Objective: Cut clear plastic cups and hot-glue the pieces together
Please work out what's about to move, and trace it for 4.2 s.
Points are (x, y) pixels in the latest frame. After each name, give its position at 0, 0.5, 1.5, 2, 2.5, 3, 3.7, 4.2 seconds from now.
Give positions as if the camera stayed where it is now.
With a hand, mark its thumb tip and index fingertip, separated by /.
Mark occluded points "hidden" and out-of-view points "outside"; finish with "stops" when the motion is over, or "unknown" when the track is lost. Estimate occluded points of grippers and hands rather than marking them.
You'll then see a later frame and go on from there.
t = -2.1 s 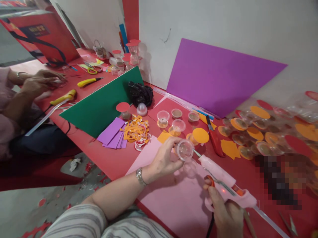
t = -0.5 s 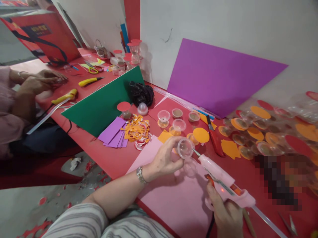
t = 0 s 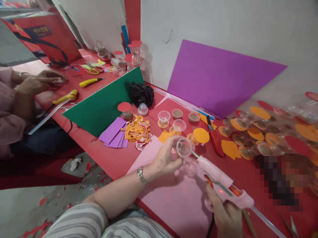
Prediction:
left hand: (181, 158)/(183, 141) (183, 157)/(185, 144) (179, 154)/(183, 141) (183, 159)/(187, 146) (184, 158)/(186, 142) (179, 157)/(185, 141) (183, 161)/(191, 145) (183, 156)/(187, 143)
right hand: (205, 188)/(202, 197) (204, 186)/(205, 199) (203, 188)/(203, 194) (205, 187)/(203, 200) (209, 189)/(203, 185) (206, 188)/(201, 189) (209, 189)/(203, 186) (211, 189)/(203, 187)

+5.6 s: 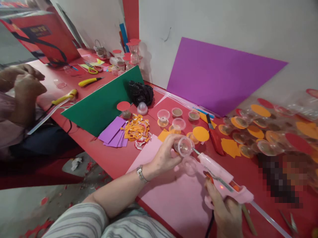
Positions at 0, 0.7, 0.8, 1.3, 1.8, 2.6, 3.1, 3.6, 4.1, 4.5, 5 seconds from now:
left hand: (184, 155)/(185, 140) (188, 156)/(190, 144) (188, 156)/(190, 144) (186, 153)/(186, 140) (183, 157)/(187, 143) (185, 155)/(187, 141) (186, 156)/(185, 143) (183, 157)/(187, 144) (184, 156)/(184, 140) (184, 155)/(183, 141) (183, 159)/(186, 142)
right hand: (209, 185)/(202, 183) (206, 183)/(203, 179) (206, 183)/(203, 181) (206, 185)/(203, 186) (208, 183)/(204, 190) (207, 181)/(204, 185) (209, 183)/(204, 185) (206, 183)/(203, 191) (204, 183)/(201, 179) stops

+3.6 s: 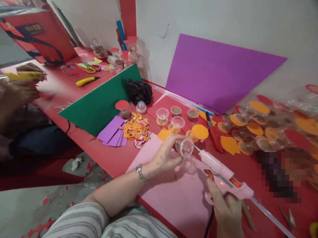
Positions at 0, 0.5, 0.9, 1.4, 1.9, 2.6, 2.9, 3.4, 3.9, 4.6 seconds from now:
left hand: (183, 156)/(186, 142) (183, 154)/(183, 138) (183, 153)/(182, 139) (182, 157)/(185, 140) (184, 154)/(184, 139) (185, 157)/(185, 141) (187, 158)/(187, 141) (189, 152)/(184, 138) (191, 155)/(188, 141) (186, 152)/(184, 139)
right hand: (206, 180)/(203, 188) (203, 181)/(201, 177) (205, 180)/(202, 177) (206, 180)/(203, 178) (205, 181)/(201, 179) (207, 180)/(204, 177) (208, 179)/(204, 175) (206, 181)/(203, 178) (207, 179)/(204, 175) (206, 180)/(202, 178)

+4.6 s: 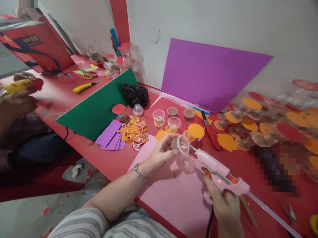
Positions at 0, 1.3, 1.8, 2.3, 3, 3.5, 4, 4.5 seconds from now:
left hand: (182, 152)/(180, 139) (178, 145)/(179, 136) (178, 144)/(181, 138) stops

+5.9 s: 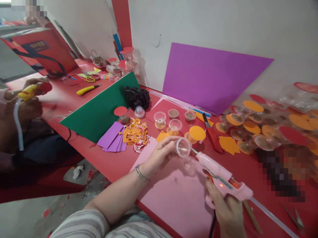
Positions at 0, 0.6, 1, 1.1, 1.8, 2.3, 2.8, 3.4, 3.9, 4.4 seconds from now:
left hand: (178, 142)/(181, 140) (177, 141)/(180, 139) (180, 144)/(183, 142) (180, 144)/(183, 142) (177, 140)/(183, 140) (180, 143)/(185, 143) (177, 141)/(181, 139) (178, 141)/(182, 140) (179, 142)/(185, 144) (178, 141)/(184, 145)
right hand: (204, 184)/(201, 180) (207, 184)/(204, 182) (205, 186)/(201, 182) (205, 185)/(203, 182) (205, 184)/(200, 183) (207, 186)/(202, 181) (205, 183)/(203, 178) (206, 184)/(203, 181) (206, 186)/(201, 183) (209, 187)/(204, 186)

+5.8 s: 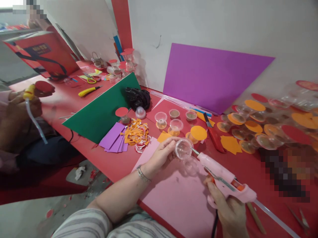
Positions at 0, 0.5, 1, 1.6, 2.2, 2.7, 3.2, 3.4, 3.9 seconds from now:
clear plastic cup hourglass: (183, 149) (183, 150) (182, 150) (181, 152) (180, 150) (180, 149) (182, 153) (182, 153) (184, 158)
left hand: (180, 141)/(183, 143) (179, 141)/(183, 144) (178, 140)/(184, 146) (179, 140)/(185, 147) (175, 138)/(181, 145) (175, 137)/(181, 144) (179, 141)/(185, 148) (179, 141)/(186, 150) (183, 144)/(186, 156)
right hand: (207, 185)/(206, 180) (208, 183)/(210, 180) (207, 184)/(207, 181) (207, 184)/(207, 182) (208, 182)/(209, 181) (206, 181)/(208, 190) (207, 182)/(205, 182) (206, 182)/(208, 190) (205, 183)/(206, 184)

